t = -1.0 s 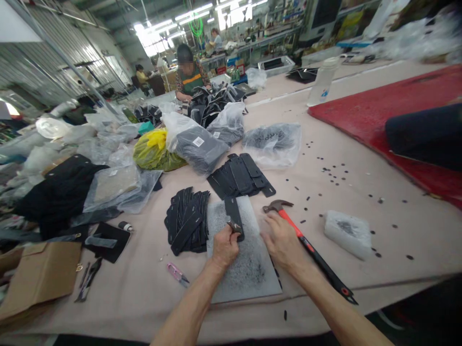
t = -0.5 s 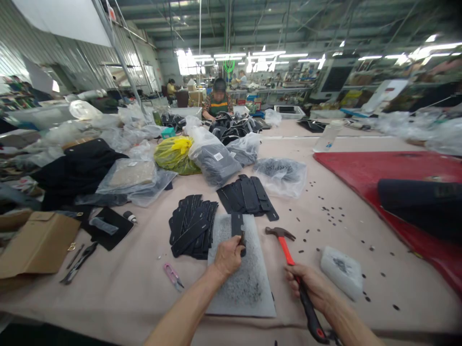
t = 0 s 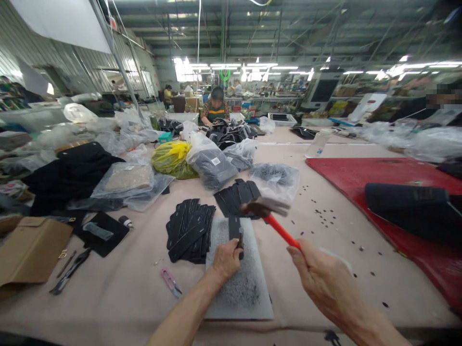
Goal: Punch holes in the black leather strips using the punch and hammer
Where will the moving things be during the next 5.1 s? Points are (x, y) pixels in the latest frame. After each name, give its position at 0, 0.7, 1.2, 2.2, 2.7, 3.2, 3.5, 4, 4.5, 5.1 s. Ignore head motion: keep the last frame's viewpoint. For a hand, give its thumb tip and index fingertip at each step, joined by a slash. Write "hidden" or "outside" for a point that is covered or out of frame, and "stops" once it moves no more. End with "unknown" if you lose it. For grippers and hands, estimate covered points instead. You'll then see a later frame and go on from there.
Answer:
red and black claw hammer: (292, 242) (336, 221) (291, 266) (292, 273) stops
metal hole punch: (239, 243) (240, 242) (240, 246) (224, 235) stops
left hand: (238, 250)/(241, 249) (239, 249)/(241, 249) (239, 248)/(241, 250) (228, 242)/(233, 240) stops
right hand: (292, 250)/(300, 261) (310, 240)/(312, 253) (289, 265)/(291, 271) (244, 253)/(240, 246) (245, 260)/(245, 268) unknown

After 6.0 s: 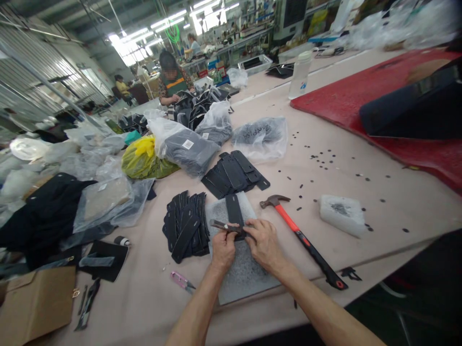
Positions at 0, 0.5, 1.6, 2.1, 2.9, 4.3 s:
red and black claw hammer: (298, 233) (298, 233) (298, 233) (300, 238) (285, 226) (296, 233)
metal hole punch: (227, 227) (235, 229) (233, 228) (234, 228) (237, 230) (224, 230)
black leather strip: (234, 213) (235, 214) (227, 217) stops
right hand: (251, 238)/(242, 230) (251, 239)/(242, 230) (250, 220)/(238, 209) (293, 234)/(290, 223) (282, 234)/(286, 239) (252, 229)/(244, 228)

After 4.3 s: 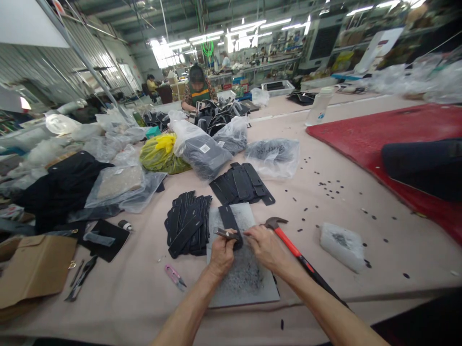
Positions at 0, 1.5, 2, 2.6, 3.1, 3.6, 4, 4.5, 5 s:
metal hole punch: (227, 234) (225, 230) (216, 236) (201, 248) (211, 246) (213, 245) (203, 244) (210, 246) (211, 254)
black leather strip: (230, 224) (230, 224) (230, 224) (222, 237) (210, 196) hidden hidden hidden hidden
black leather strip: (185, 236) (185, 236) (185, 236) (185, 236) (185, 236) (192, 236) (239, 231) (231, 244) (232, 248)
left hand: (232, 239)/(237, 234) (228, 236)/(232, 231) (224, 239)/(229, 235) (211, 248)/(215, 244) (215, 253)/(220, 247) (216, 253)/(220, 247) (211, 246)/(216, 243) (217, 249)/(222, 244) (222, 257)/(227, 253)
right hand: (253, 238)/(246, 236) (302, 311)/(303, 316) (265, 269)/(266, 263) (232, 243)/(231, 244) (211, 204)/(210, 198) (203, 225)/(196, 222) (243, 219)/(230, 220) (239, 252)/(225, 239) (241, 264)/(234, 253)

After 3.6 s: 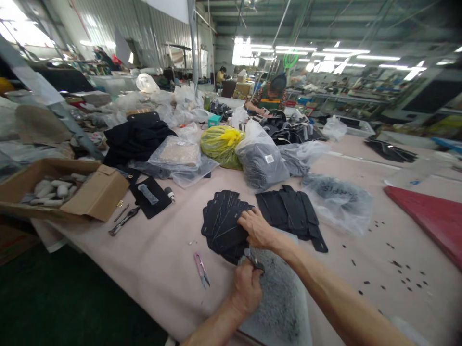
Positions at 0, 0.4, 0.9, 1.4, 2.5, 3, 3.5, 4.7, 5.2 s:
metal hole punch: (253, 260) (244, 253) (252, 259) (254, 271) (265, 238) (266, 241) (266, 241) (274, 250) (277, 251)
black leather strip: (230, 236) (285, 261) (268, 268) (268, 273) (265, 278) (266, 278) (266, 277) (266, 289) (266, 289)
left hand: (256, 271)/(262, 267) (254, 262)/(258, 260) (261, 268)/(264, 266) (267, 281)/(269, 279) (272, 247)/(276, 248) (275, 251)/(278, 251) (275, 250)/(278, 251) (273, 255)/(279, 254) (274, 256)/(278, 258)
right hand: (251, 235)/(242, 227) (300, 254)/(282, 246) (282, 285)/(268, 261) (281, 300)/(275, 282) (267, 304)/(271, 277) (267, 303)/(273, 276) (271, 303)/(274, 277) (319, 316)/(319, 297) (334, 330)/(338, 337)

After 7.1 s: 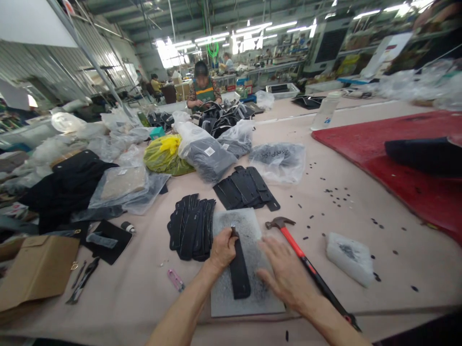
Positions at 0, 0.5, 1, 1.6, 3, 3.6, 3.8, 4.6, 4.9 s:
metal hole punch: (234, 234) (218, 220) (210, 232) (224, 233) (225, 234) (228, 237) (231, 238) (240, 242) (240, 240)
black leather strip: (239, 268) (238, 264) (236, 232) stops
left hand: (233, 238)/(235, 239) (225, 228)/(229, 228) (220, 238)/(224, 236) (231, 240)/(236, 238) (234, 242)/(239, 240) (236, 242)/(241, 240) (236, 243)/(242, 241) (239, 248)/(243, 248) (238, 248)/(242, 249)
right hand: (263, 272)/(260, 248) (243, 297)/(234, 263) (239, 256)/(234, 235) (247, 255)/(243, 235) (249, 255)/(243, 236) (249, 254)/(244, 236) (250, 254)/(244, 235) (298, 267)/(301, 268) (301, 247)/(299, 257)

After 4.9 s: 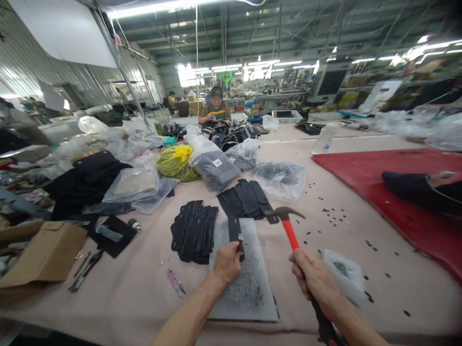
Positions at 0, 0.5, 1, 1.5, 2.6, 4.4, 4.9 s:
red and black claw hammer: (299, 258) (319, 241) (291, 262) (302, 272) stops
metal hole punch: (240, 244) (240, 243) (240, 246) (240, 244) (213, 240) (229, 247) (218, 243)
black leather strip: hidden hidden hidden hidden hidden (206, 224) (241, 262)
left hand: (238, 252)/(242, 253) (238, 252)/(241, 253) (238, 252)/(241, 254) (238, 251)/(241, 251) (221, 244)/(224, 244) (232, 260)/(234, 256) (221, 249)/(225, 248)
right hand: (295, 251)/(294, 261) (300, 256)/(303, 265) (296, 257)/(307, 268) (287, 266)/(286, 258) (238, 252)/(241, 238) (220, 225)/(207, 222) (251, 265)/(231, 263)

